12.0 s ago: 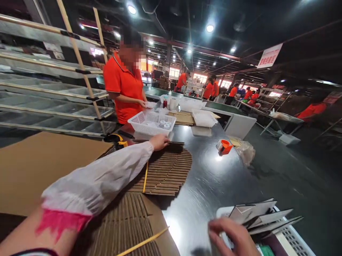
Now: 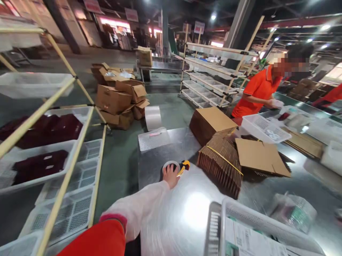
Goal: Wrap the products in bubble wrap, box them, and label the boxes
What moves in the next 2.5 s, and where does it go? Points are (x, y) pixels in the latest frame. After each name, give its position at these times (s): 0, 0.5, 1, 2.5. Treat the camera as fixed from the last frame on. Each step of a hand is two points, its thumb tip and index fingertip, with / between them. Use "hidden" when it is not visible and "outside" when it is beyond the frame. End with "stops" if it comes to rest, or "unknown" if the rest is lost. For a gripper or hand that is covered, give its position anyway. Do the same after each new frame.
tape roll with yellow dispenser: (174, 169) (188, 157) stops
bubble wrap sheet: (154, 139) (152, 130) (153, 133) (159, 199)
left hand: (180, 178)/(180, 166) (157, 132)/(157, 129) (162, 144)/(162, 140) outside

